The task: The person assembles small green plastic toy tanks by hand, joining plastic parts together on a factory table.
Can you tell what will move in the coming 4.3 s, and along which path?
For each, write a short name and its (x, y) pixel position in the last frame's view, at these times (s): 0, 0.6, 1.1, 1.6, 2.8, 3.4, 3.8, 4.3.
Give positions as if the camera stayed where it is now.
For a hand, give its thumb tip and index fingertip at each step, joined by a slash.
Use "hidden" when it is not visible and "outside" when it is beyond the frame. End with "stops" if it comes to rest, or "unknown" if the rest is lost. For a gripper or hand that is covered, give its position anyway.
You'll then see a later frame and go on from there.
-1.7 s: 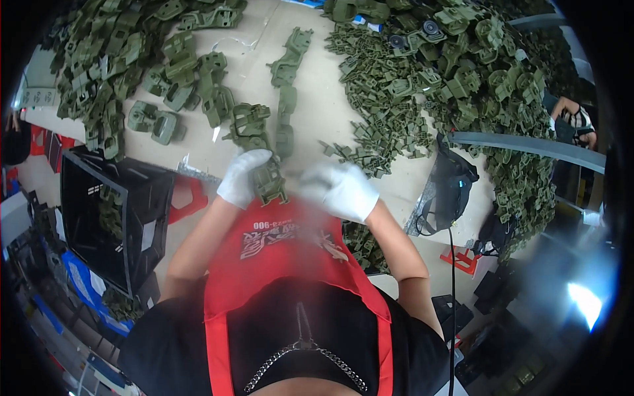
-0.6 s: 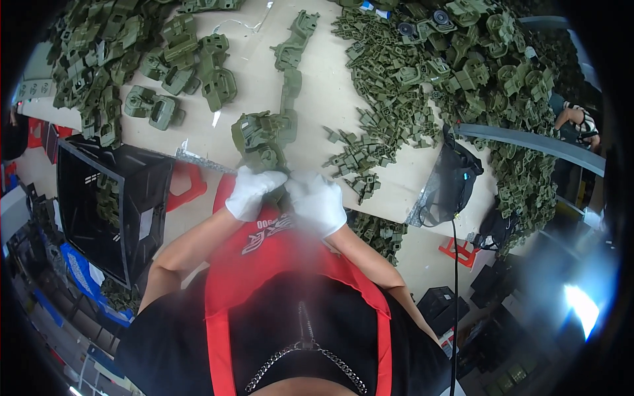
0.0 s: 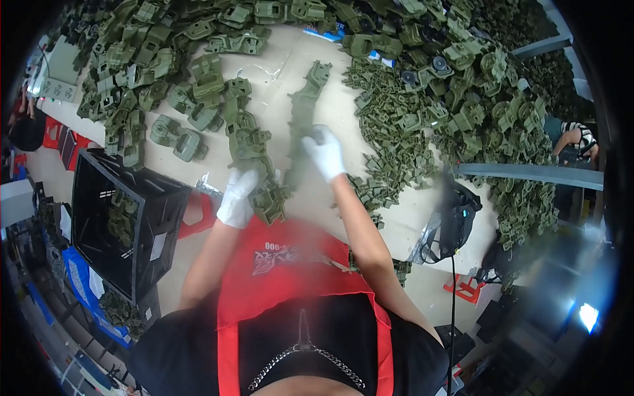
green toy vehicle body half: (258, 173) (273, 180) (269, 183) (277, 172) (307, 216) (306, 223) (306, 218) (307, 216)
green toy vehicle side shell: (300, 139) (295, 184) (288, 187) (292, 176) (316, 218) (312, 220) (314, 214) (312, 213)
left hand: (252, 171)/(259, 156) (237, 177)/(273, 152) (238, 177)/(284, 154) (302, 176)/(305, 148) (307, 226)/(306, 180) (313, 244)/(312, 215) (318, 229)/(313, 185) (318, 234)/(319, 195)
right hand: (304, 140)/(310, 130) (309, 183)/(304, 168) (305, 186)/(298, 174) (312, 165)/(318, 150) (317, 246)/(311, 200) (315, 227)/(321, 198) (319, 230)/(326, 180) (323, 217)/(330, 180)

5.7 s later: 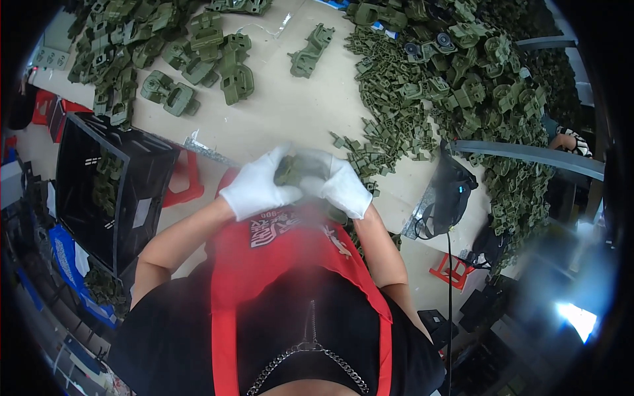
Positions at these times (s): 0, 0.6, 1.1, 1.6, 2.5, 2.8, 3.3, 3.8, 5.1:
green toy vehicle body half: (302, 178) (305, 175) (398, 184) hidden hidden hidden hidden hidden hidden
green toy vehicle side shell: (302, 176) (307, 174) (400, 184) hidden hidden hidden hidden hidden hidden
green toy vehicle body half: (233, 69) (233, 69) (233, 69) (233, 69) (297, 99) (262, 117) (289, 104) (291, 120) (294, 144)
green toy vehicle side shell: (241, 67) (241, 67) (241, 67) (241, 67) (316, 93) (314, 106) stops
left hand: (298, 188)/(290, 154) (306, 192)/(311, 146) (375, 163)/(373, 108) (321, 134)/(302, 112) (308, 123)/(300, 102) (263, 140)/(269, 112) (295, 99)/(295, 82) (302, 113)/(297, 88) (307, 148)/(301, 113)
right hand: (303, 185)/(297, 155) (300, 207)/(311, 153) (422, 174)/(417, 161) (538, 204)/(539, 204) (305, 127)/(318, 102) (303, 132)/(312, 116) (356, 78)/(358, 71) (377, 89)/(374, 89) (326, 121)/(331, 118)

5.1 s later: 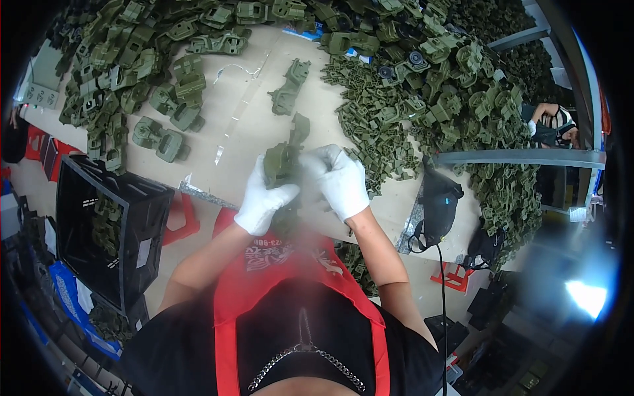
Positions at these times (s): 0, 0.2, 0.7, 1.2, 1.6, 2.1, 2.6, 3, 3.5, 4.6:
green toy vehicle body half: (282, 183) (284, 185) (292, 184) (282, 192) (271, 190) (264, 195) (263, 199) (260, 193) (262, 188) (254, 176)
green toy vehicle side shell: (299, 134) (299, 134) (299, 134) (299, 134) (299, 134) (299, 134) (299, 134) (299, 134) (299, 134) (274, 174)
left hand: (294, 189)/(285, 155) (299, 189)/(289, 158) (308, 194)/(290, 164) (274, 193)/(281, 178) (271, 187)/(276, 181) (274, 210)/(273, 194) (272, 216)/(273, 196) (273, 212)/(274, 191) (273, 203)/(271, 182) (226, 183)/(264, 157)
right hand: (309, 162)/(313, 156) (308, 164)/(314, 160) (312, 169)/(317, 168) (321, 178)/(335, 174) (306, 222)/(306, 213) (290, 231)/(292, 219) (287, 222)/(292, 221) (279, 226)/(283, 221) (278, 222)/(286, 213) (294, 176)/(289, 160)

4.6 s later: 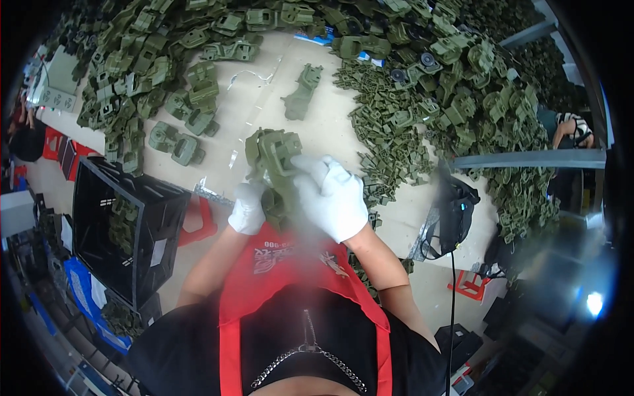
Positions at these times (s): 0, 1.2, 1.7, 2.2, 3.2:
green toy vehicle body half: (263, 178) (251, 164) (253, 171) (253, 180) (260, 183)
green toy vehicle side shell: (282, 176) (319, 145) (321, 166) (321, 166) (279, 182)
left hand: (236, 184)/(276, 160) (248, 151)/(244, 140) (271, 178)/(269, 163) (273, 195)/(274, 172) (266, 182)/(280, 166)
right hand: (304, 178)/(298, 163) (313, 190)/(329, 169) (287, 208)/(291, 193) (294, 202)/(303, 199) (301, 184)/(298, 167)

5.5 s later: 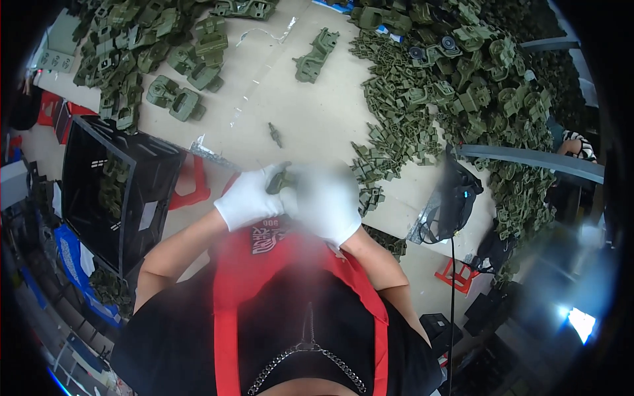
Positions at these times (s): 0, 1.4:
green toy vehicle body half: (285, 184) (468, 181)
green toy vehicle side shell: (295, 182) (469, 184)
left hand: (296, 205)/(287, 163) (452, 205)/(454, 160)
right hand: (280, 196)/(293, 170) (471, 177)/(468, 165)

